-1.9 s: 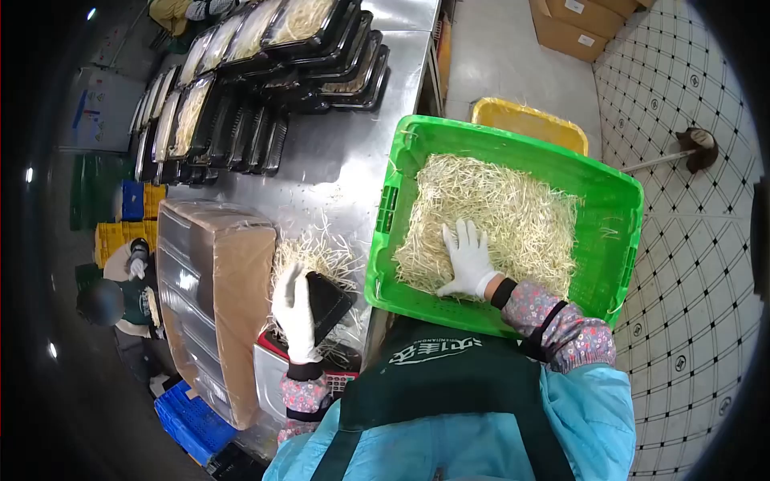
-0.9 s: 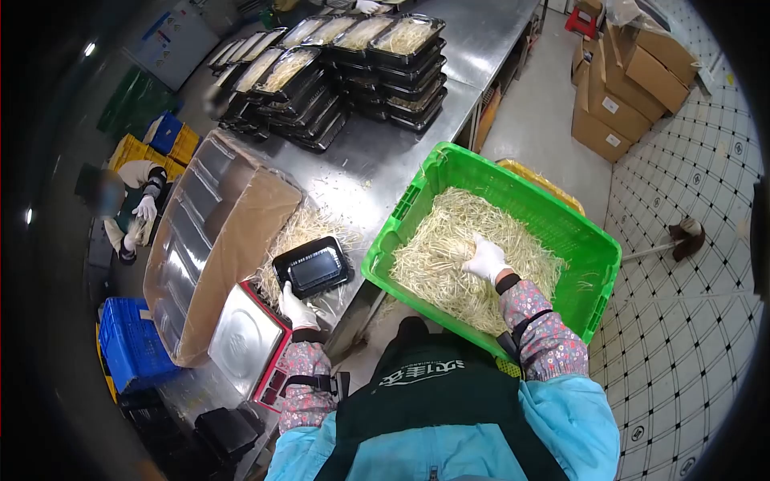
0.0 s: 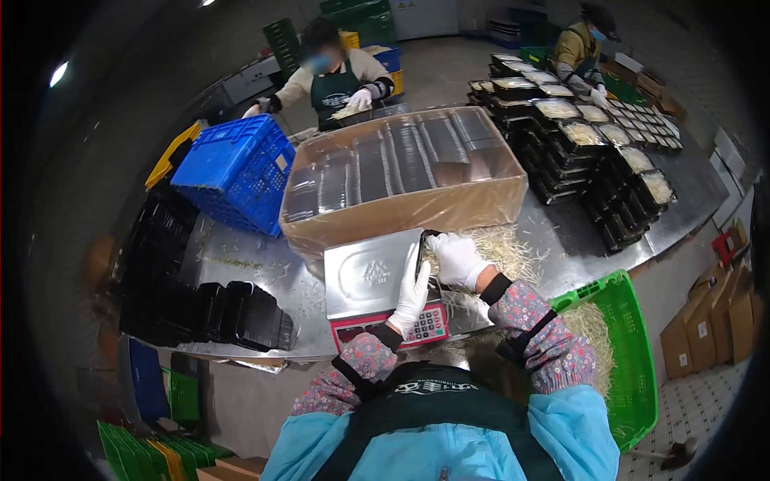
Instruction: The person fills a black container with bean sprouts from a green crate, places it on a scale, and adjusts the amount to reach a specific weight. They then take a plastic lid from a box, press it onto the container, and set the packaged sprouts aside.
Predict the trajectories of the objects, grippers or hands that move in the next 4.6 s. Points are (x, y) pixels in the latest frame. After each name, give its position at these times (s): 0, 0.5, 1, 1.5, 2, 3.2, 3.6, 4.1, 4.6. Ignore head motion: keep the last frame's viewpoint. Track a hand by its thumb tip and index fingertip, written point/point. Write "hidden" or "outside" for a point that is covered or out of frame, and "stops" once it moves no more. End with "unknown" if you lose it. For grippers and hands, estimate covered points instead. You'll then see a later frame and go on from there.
black plastic container: (430, 259) (391, 259) (398, 258) (393, 257) (393, 257) (403, 254) (398, 252) (401, 260) (401, 260)
handful of bean sprouts: (436, 261) (396, 258) (405, 258) (393, 257) (393, 257) (405, 252) (403, 256) stops
left hand: (427, 264)/(417, 245) (395, 262)/(387, 238) (396, 262)/(395, 243) (344, 256)/(332, 237) (376, 289)/(339, 240) (401, 267)/(384, 234) (405, 258)/(403, 249) (391, 242)/(380, 223) (332, 251)/(335, 242)
right hand: (439, 262)/(434, 246) (400, 279)/(391, 240) (439, 246)/(438, 239) (505, 251)/(507, 251) (426, 218)/(422, 214) (498, 241)/(498, 230) (390, 258)/(403, 235) (457, 167)/(457, 145) (466, 165)/(469, 161)

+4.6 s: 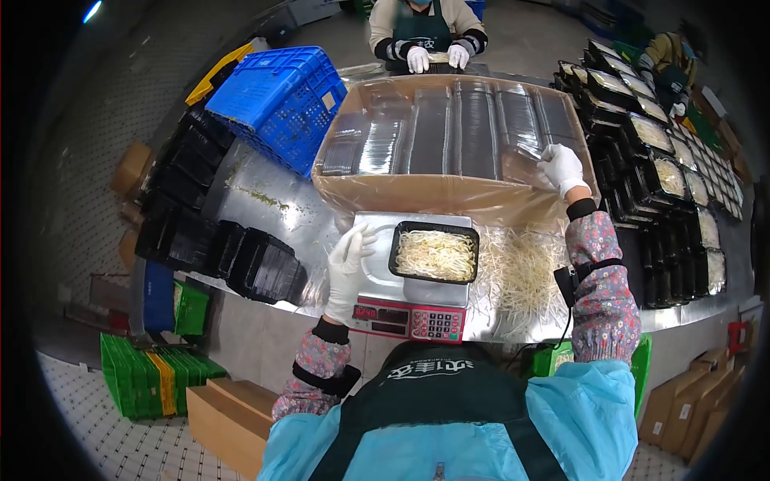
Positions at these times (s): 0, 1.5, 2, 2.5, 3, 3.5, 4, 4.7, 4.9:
black plastic container: (434, 253) (434, 253) (433, 254) (432, 253) (469, 257) (617, 259) (624, 253) stops
black plastic container: hidden hidden hidden hidden hidden hidden hidden (246, 228) (313, 159)
clear plastic lid: (529, 164) (441, 240) (435, 250) (432, 248) (460, 252) (616, 259) (625, 251) stops
handful of bean sprouts: (434, 254) (434, 254) (433, 254) (432, 255) (469, 258) (619, 259) (626, 252) stops
left hand: (358, 237)/(364, 224) (403, 230)/(398, 211) (402, 230)/(401, 222) (393, 263)/(397, 259) (434, 264)/(437, 249) (471, 243)/(476, 234) (306, 254)/(276, 241) (244, 240)/(240, 234) (325, 201)/(325, 183)
right hand: (539, 165)/(545, 160) (475, 231)/(484, 222) (468, 234)/(471, 237) (462, 273)/(475, 267) (513, 261)/(520, 248) (624, 271)/(624, 276) (634, 266)/(624, 269) (628, 247)/(637, 259) (645, 293)/(654, 299)

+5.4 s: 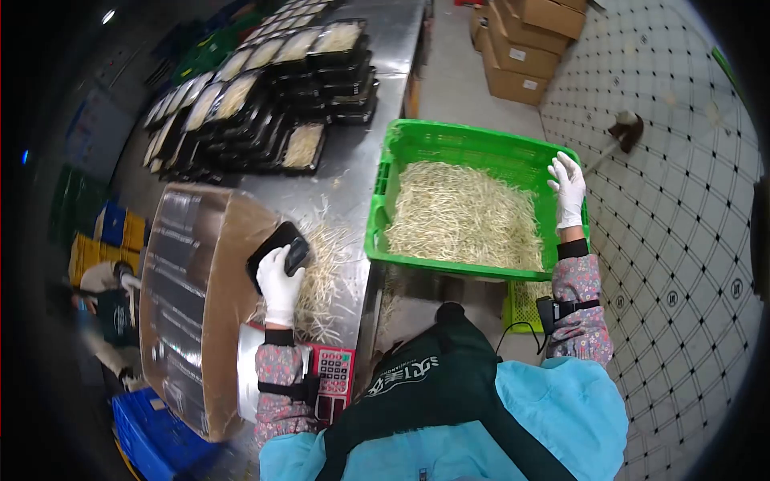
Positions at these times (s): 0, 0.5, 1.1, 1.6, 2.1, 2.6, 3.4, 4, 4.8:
left hand: (298, 269)/(288, 249) (434, 226)/(432, 216) (417, 194)/(410, 183) (433, 174)/(424, 156) (429, 259)/(428, 216) (419, 256)/(428, 206) (429, 237)/(443, 211) (430, 215)/(431, 202) (349, 194)/(347, 187)
right hand: (556, 162)/(559, 155) (503, 200)/(522, 192) (498, 188)/(494, 174) (460, 180)/(468, 170) (458, 257)/(449, 216) (462, 253)/(440, 206) (457, 189)/(451, 172) (464, 210)/(457, 201) (428, 233)/(424, 192)

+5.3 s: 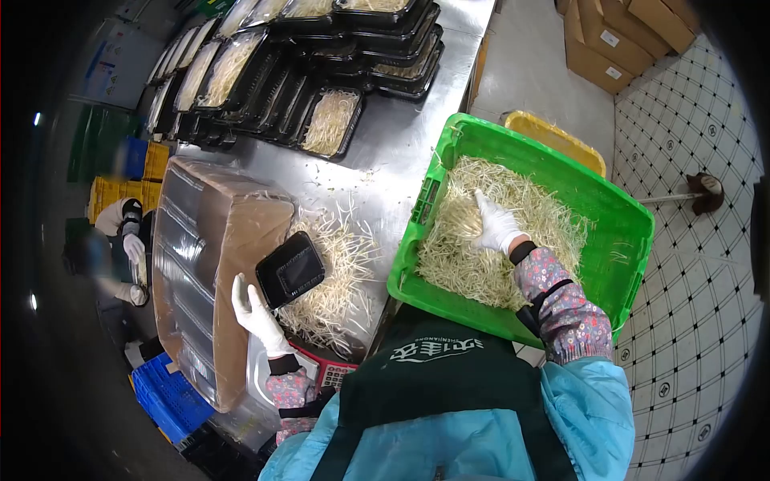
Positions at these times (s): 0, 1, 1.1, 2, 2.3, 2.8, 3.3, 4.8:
black plastic container: (290, 269) (298, 287) (307, 318) (267, 382) (263, 380) (257, 385) (250, 406) (255, 386)
handful of bean sprouts: (464, 221) (476, 238) (439, 254) (285, 368) (258, 385) (255, 386) (250, 406) (255, 382)
left hand: (251, 287)/(237, 277) (263, 319)/(242, 315) (300, 340)/(257, 346) (268, 394)/(242, 387) (264, 387)/(246, 379) (263, 388)/(246, 382) (236, 441)/(230, 428) (272, 394)/(239, 382)
right hand: (472, 246)/(479, 190) (493, 261)/(489, 201) (463, 265)/(453, 217) (278, 392)/(255, 381) (280, 368)/(247, 358) (248, 335)/(250, 330) (249, 301)/(253, 299) (223, 372)/(216, 358)

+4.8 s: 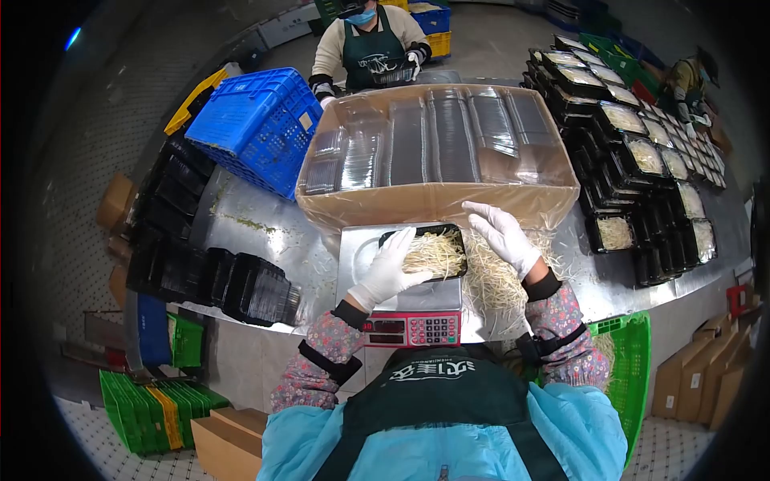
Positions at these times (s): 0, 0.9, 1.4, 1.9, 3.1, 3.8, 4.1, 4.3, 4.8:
black plastic container: (425, 254) (423, 254) (421, 255) (421, 251) (410, 260) (423, 257) (421, 257) (422, 257) (411, 253)
clear plastic lid: hidden hidden hidden hidden (425, 241) (426, 254) (424, 254) (424, 256) (413, 253)
handful of bean sprouts: (432, 254) (428, 253) (421, 255) (424, 260) (410, 261) (423, 258) (421, 259) (422, 258) (407, 256)
left hand: (430, 277)/(412, 231) (430, 271)/(412, 224) (405, 285)/(384, 235) (433, 257)/(428, 239) (371, 266)/(358, 228) (387, 245)/(391, 240) (386, 248)/(384, 240) (392, 280)/(391, 278) (398, 273)/(416, 289)
right hand: (469, 222)/(464, 206) (457, 225)/(459, 219) (458, 225)/(450, 213) (419, 247)/(428, 227) (463, 232)/(458, 192) (448, 228)/(452, 232) (456, 227)/(461, 230) (458, 269)/(467, 268) (402, 232)/(412, 217)

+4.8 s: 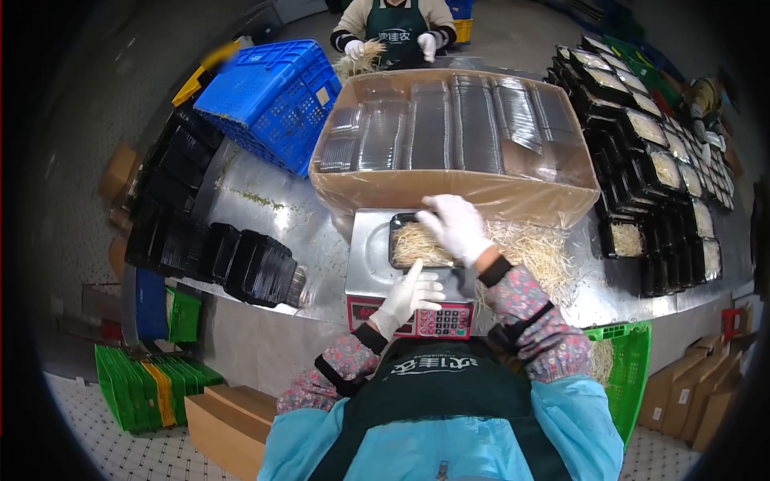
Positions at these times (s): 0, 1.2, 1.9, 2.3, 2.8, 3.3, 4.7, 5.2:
black plastic container: (430, 242) (632, 236) stops
black plastic container: hidden hidden (261, 273) (260, 208) (250, 235) (245, 245) (580, 277) (580, 277)
clear plastic lid: (430, 240) (632, 235) (640, 232) stops
handful of bean sprouts: (425, 244) (634, 236) stops
left hand: (415, 261)/(431, 278) (505, 299)/(509, 271) (262, 279)/(257, 272) (263, 225)/(247, 236) (259, 246)/(249, 242) (249, 252)/(244, 248) (580, 373)/(582, 373) (581, 379)/(583, 378)
right hand: (424, 219)/(434, 204) (639, 243)/(637, 245) (618, 214)/(630, 217) (623, 250)/(644, 251) (640, 361)/(651, 355) (654, 401)/(663, 391) (554, 423)/(572, 420) (601, 408)/(621, 395)

